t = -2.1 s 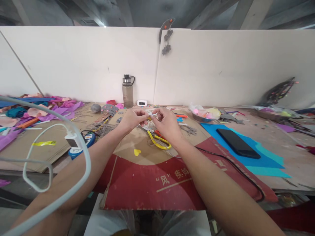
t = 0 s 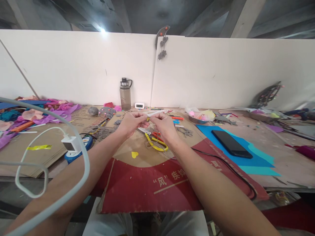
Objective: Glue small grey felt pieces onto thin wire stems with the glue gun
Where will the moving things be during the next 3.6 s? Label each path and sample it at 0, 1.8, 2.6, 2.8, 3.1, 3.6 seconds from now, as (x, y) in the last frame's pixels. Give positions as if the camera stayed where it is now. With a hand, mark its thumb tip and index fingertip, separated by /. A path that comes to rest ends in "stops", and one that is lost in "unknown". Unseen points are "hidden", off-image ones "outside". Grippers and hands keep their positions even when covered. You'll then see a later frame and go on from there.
thin wire stem with small yellow piece: (148, 119) (137, 112) (134, 110) stops
left hand: (150, 116)/(148, 119) (136, 109)/(135, 111) (133, 108)/(132, 111) stops

